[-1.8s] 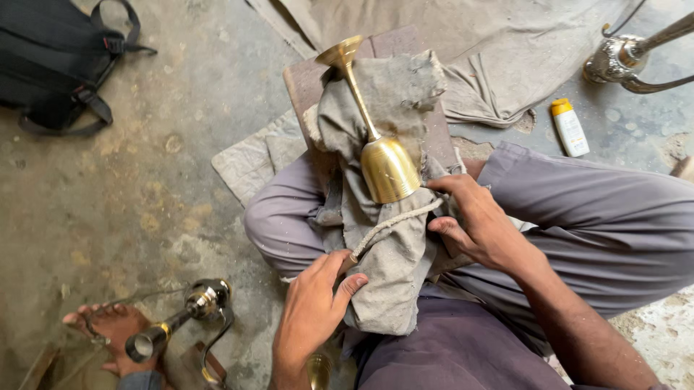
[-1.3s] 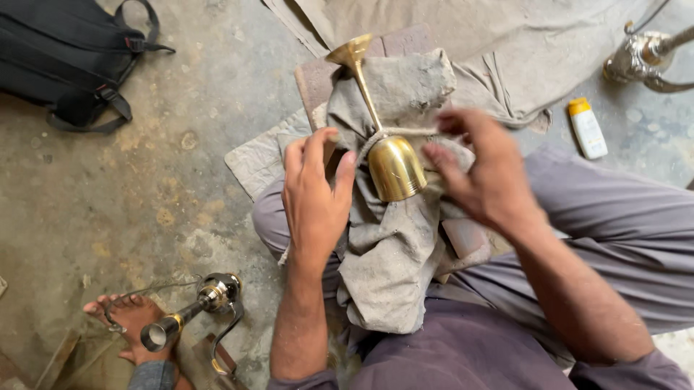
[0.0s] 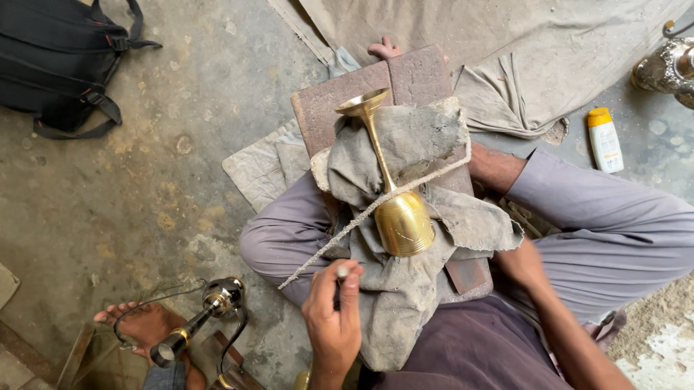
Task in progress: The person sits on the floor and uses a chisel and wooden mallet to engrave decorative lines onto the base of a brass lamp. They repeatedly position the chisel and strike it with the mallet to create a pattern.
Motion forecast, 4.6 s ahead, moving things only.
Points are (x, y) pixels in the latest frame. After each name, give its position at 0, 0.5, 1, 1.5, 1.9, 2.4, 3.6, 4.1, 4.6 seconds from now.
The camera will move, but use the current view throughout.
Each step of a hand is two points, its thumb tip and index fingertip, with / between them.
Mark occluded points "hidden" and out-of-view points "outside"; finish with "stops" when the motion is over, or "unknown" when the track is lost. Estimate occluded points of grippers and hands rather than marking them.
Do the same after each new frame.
small metal chisel: (339, 286) (335, 239) (392, 190) (364, 193) (403, 191) (413, 194) (452, 230) (371, 213) (406, 199)
wooden stick mallet: hidden (514, 267) (660, 162) (668, 90) (655, 80) (584, 109) outside (641, 189) (634, 73)
left hand: (354, 274)/(352, 266) (359, 239)/(336, 225) (417, 205)/(398, 181) (398, 200)/(374, 182) (429, 208)/(404, 172) (432, 215)/(417, 182) (439, 235)/(452, 216) (403, 221)/(390, 210) (426, 215)/(405, 186)
right hand: (488, 226)/(489, 215) (495, 229)/(488, 218) (647, 246)/(661, 220) (612, 178)/(632, 152) (639, 144)/(657, 111) (661, 107)/(640, 63) (674, 224)/(684, 186) (665, 215)/(679, 169) (625, 130)/(624, 78)

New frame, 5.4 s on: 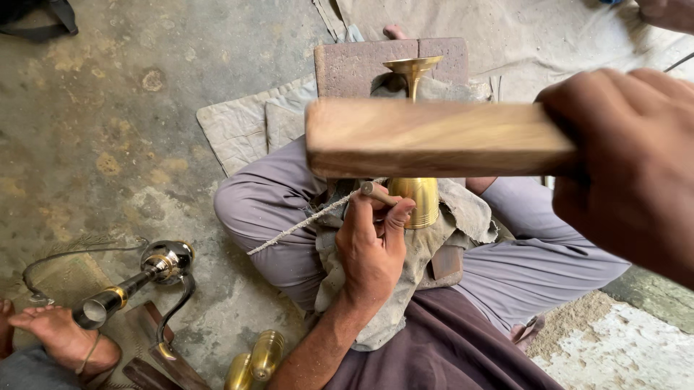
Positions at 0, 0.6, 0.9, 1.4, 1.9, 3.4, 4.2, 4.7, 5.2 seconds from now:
small metal chisel: (383, 196) (385, 204) (386, 207) (405, 200) (471, 220) (439, 210) (406, 190) (370, 226) (370, 220)
wooden stick mallet: (477, 139) (482, 197) (529, 162) (522, 162) (595, 242) (550, 222) (530, 170) (502, 189) (430, 260)
left hand: (411, 207)/(392, 197) (390, 208)/(377, 198) (409, 209)/(385, 196) (424, 214)/(406, 197) (446, 219)/(478, 209) (429, 217)/(448, 199) (418, 208)/(405, 178) (405, 221)/(385, 213) (401, 229)/(395, 215)
right hand: (562, 147)/(556, 115) (608, 181)/(582, 139) (634, 176)/(617, 118) (625, 178)/(598, 141) (570, 249)/(580, 252) (589, 234)/(594, 216) (615, 203)/(601, 166) (585, 201)/(581, 163) (513, 236)/(505, 194)

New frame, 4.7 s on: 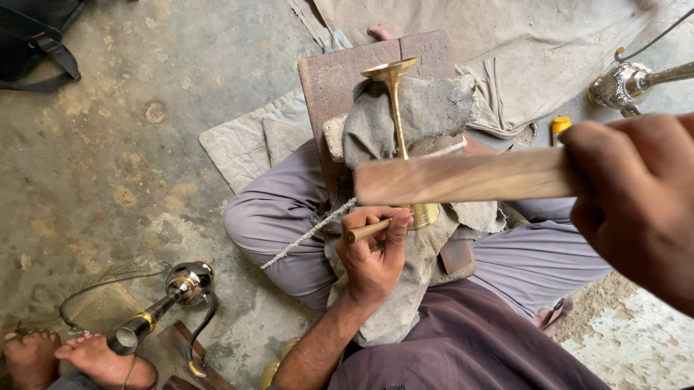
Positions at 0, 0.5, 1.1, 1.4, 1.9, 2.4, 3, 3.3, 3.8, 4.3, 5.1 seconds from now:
brass goblet-shaped lamp base: (402, 152) (402, 152) (402, 152) (402, 152) (402, 152) (402, 152) (402, 152) (402, 141) (417, 149) stops
small metal chisel: (373, 229) (373, 221) (379, 226) (381, 228) (441, 175) (456, 195) (401, 180) (365, 188) (354, 167) (420, 151) (446, 185)
wooden stick mallet: (499, 177) (428, 259) (464, 216) (480, 191) (563, 174) (541, 206) (499, 206) (398, 167) (456, 160) (516, 167) (542, 198)
left hand: (406, 219)/(386, 214) (404, 227)/(397, 214) (404, 221)/(391, 199) (404, 218)/(394, 200) (431, 190)/(444, 166) (435, 196)/(461, 190) (409, 187)/(416, 176) (381, 193)/(367, 180) (383, 180)/(368, 163) (431, 177)/(420, 143) (427, 195)/(439, 177)
right hand: (586, 179)/(575, 142) (509, 226)/(494, 186) (561, 210)/(540, 172) (571, 189)/(552, 156) (561, 199)/(574, 168) (511, 221)/(530, 213) (498, 217)/(516, 199) (400, 207)/(426, 166) (441, 206)/(455, 172) (499, 221)/(529, 179) (504, 224)/(525, 193)

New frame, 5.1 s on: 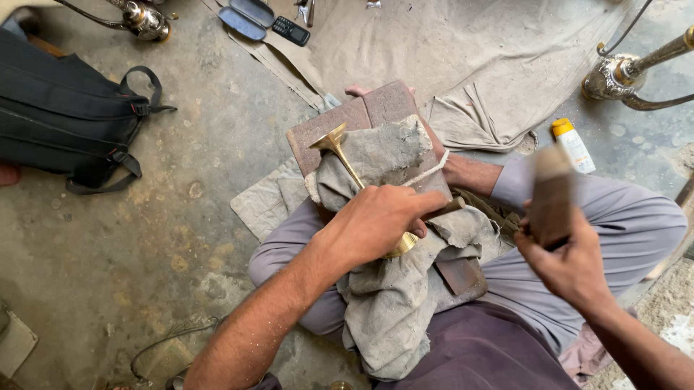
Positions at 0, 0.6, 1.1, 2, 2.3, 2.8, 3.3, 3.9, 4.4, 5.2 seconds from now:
small metal chisel: (439, 211) (391, 207) (395, 198) (446, 217) (447, 237) (392, 216) (421, 218) (383, 227) (393, 221) (410, 210)
wooden stick mallet: (552, 206) (497, 162) (521, 164) (560, 197) (526, 247) (555, 220) (614, 166) (461, 183) (409, 221) (510, 153)
left hand: (424, 223)/(431, 205) (407, 220)/(393, 194) (414, 216)/(400, 194) (432, 231)/(446, 212) (425, 240)/(449, 229) (402, 227)/(397, 206) (410, 233)/(419, 209) (400, 233)/(390, 216) (388, 245)/(357, 246) (421, 221)/(410, 197)
right hand: (520, 239)/(533, 204) (513, 174)/(495, 137) (550, 181)/(536, 145) (526, 235)/(532, 205) (514, 245)/(530, 234) (538, 237)/(567, 220) (559, 216)/(587, 181) (506, 183)/(502, 146) (439, 193)/(429, 176) (556, 167)/(551, 134)

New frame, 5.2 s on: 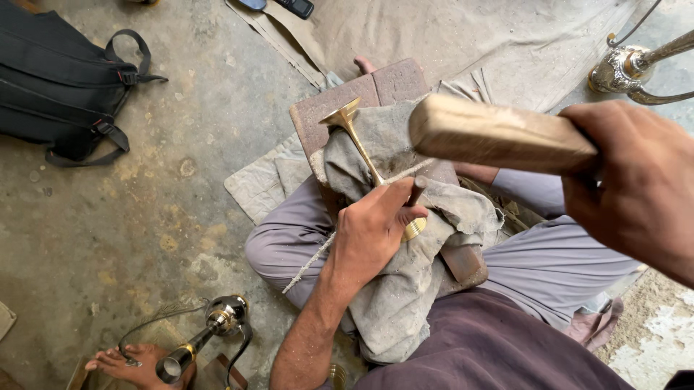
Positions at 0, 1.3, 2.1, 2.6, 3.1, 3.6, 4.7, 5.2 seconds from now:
small metal chisel: (414, 195) (455, 217) (388, 204) (415, 201) (443, 198) (402, 206) (412, 211) (400, 194)
wooden stick mallet: (520, 140) (539, 222) (556, 183) (495, 166) (539, 176) (563, 167) (553, 149) (543, 138)
left hand: (425, 207)/(415, 182) (428, 218)/(456, 208) (407, 212)/(390, 192) (411, 216)/(392, 194) (430, 211)/(443, 189) (422, 216)/(406, 191) (406, 221)/(418, 195) (421, 207)/(405, 172)
right hand: (567, 155)/(566, 120) (546, 224)/(562, 212) (568, 187)/(586, 171) (526, 160)/(526, 134) (560, 207)/(562, 177) (574, 180)/(590, 162) (545, 168)/(556, 138) (551, 196)/(593, 174)

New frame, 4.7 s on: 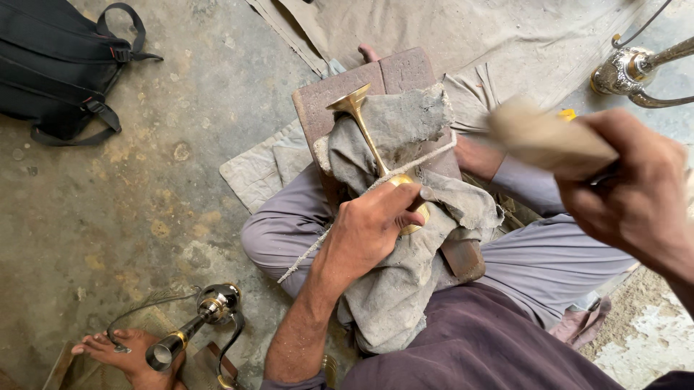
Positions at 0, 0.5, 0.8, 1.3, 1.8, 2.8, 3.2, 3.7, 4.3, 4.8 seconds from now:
small metal chisel: (413, 204) (402, 186) (427, 184) (424, 180) (422, 177) (420, 180) (420, 182) (420, 186) stops
wooden stick mallet: (558, 146) (545, 136) (545, 133) (542, 143) (537, 133) (593, 83) (577, 83) (558, 100) (556, 129) (597, 93)
left hand: (407, 214)/(420, 188) (422, 200)/(408, 164) (440, 199)/(429, 169) (437, 196)/(428, 162) (434, 195)/(426, 165) (433, 196)/(425, 164) (433, 198)/(425, 164) (435, 201)/(429, 162) stops
right hand: (549, 165)/(562, 135) (550, 194)/(591, 173) (566, 181)/(578, 141) (568, 154)/(569, 135) (554, 155)/(551, 125) (558, 153)/(555, 128) (566, 152)/(562, 121) (559, 147)/(562, 132) (563, 153)/(565, 126) (571, 162)/(585, 140)

